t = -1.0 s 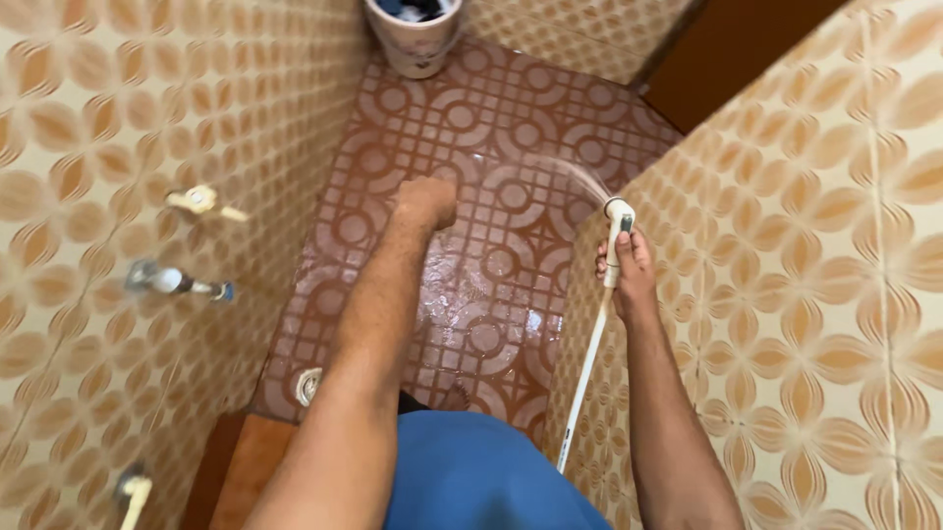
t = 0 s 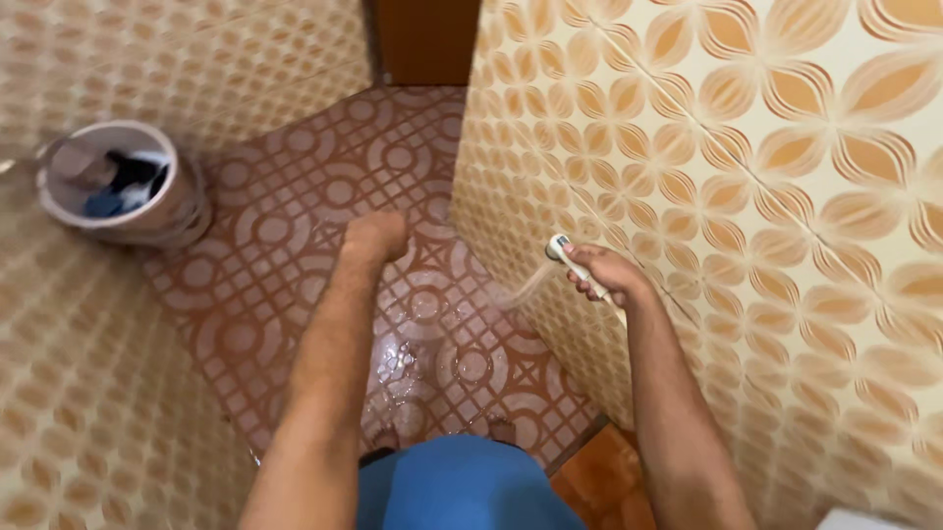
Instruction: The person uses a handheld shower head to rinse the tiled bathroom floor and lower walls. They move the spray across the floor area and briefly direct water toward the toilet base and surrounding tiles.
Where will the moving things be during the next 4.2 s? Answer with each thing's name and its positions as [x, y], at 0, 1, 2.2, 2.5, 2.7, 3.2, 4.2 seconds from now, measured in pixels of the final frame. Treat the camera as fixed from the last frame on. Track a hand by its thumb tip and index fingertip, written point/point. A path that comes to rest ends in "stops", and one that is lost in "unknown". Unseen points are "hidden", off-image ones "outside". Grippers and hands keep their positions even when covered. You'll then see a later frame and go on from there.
white handheld shower sprayer: [572, 261] [706, 483] outside outside [525, 466] [547, 466] [492, 387]
left hand: [398, 235]/[398, 226] [547, 255]/[557, 248] [435, 217]/[450, 220] [461, 235]/[477, 236] [482, 278]/[501, 275] [451, 249]/[472, 243] [422, 224]/[436, 212]
right hand: [568, 247]/[562, 257] [734, 481]/[693, 468] outside outside [507, 476]/[522, 481] [523, 483]/[516, 477] [461, 398]/[477, 412]

